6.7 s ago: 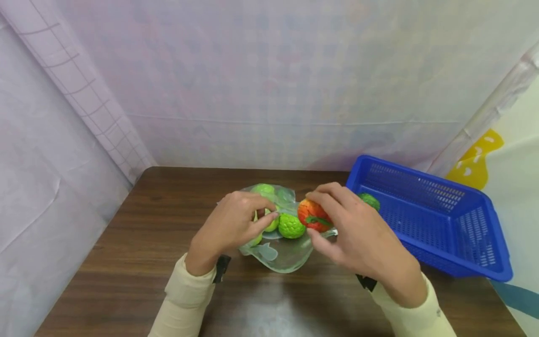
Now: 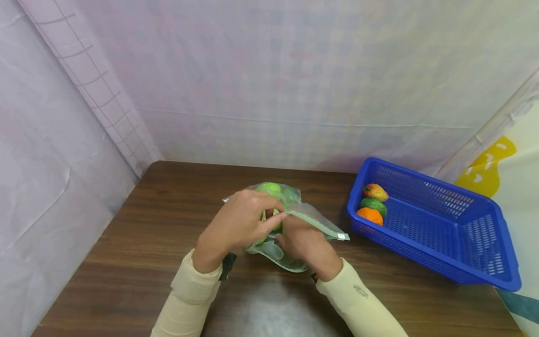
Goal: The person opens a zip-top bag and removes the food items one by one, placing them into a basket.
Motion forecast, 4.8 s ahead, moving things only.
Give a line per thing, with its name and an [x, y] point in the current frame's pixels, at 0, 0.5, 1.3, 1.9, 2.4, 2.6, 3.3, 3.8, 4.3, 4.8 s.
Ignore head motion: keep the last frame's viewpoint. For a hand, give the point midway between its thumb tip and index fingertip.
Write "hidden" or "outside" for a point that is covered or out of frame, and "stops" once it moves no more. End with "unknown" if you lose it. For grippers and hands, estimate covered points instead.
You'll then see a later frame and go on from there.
bumpy green custard apple: hidden [287, 227] [287, 229] [283, 235] [281, 243] [282, 246] [290, 257] [297, 256] [308, 247] [316, 220]
right hand: [277, 231] [288, 230] [288, 230] [280, 236] [276, 239] [276, 243] [277, 253] [285, 254] [298, 248] [307, 222]

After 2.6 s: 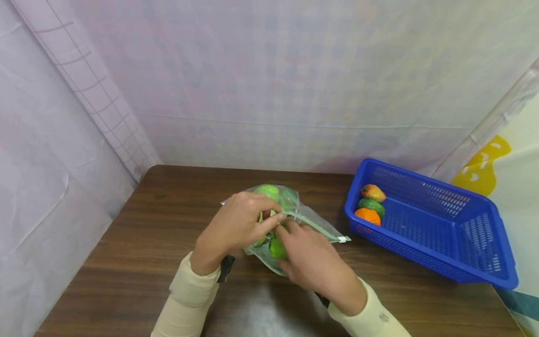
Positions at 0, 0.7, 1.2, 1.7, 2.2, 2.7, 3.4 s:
bumpy green custard apple: [280, 248] [289, 259] [295, 258] [306, 248] [313, 221] [325, 214] [360, 186]
right hand: [275, 245] [276, 255] [283, 256] [296, 249] [304, 224] [316, 214] [348, 184]

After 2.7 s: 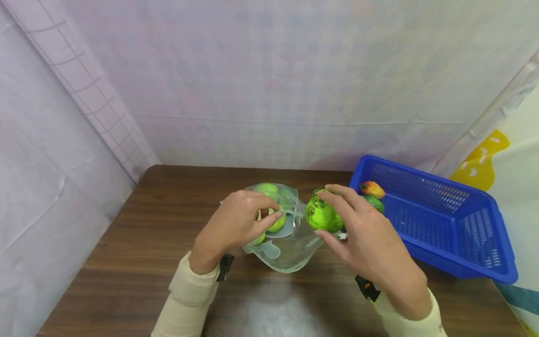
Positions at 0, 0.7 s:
bumpy green custard apple: [324, 212] [359, 183]
right hand: [315, 212] [347, 182]

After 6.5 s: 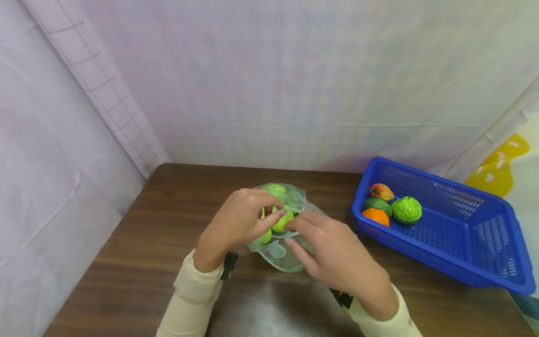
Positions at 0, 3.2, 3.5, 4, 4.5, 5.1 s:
yellow-green pear: [264, 235] hidden hidden [266, 246] [271, 247] [280, 250]

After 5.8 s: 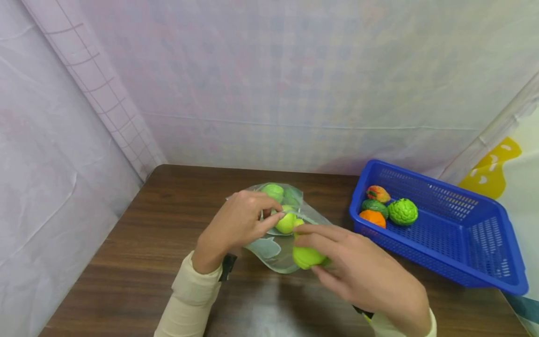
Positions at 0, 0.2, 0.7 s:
yellow-green pear: [309, 250] [329, 244] [365, 214]
right hand: [301, 257] [319, 253] [354, 222]

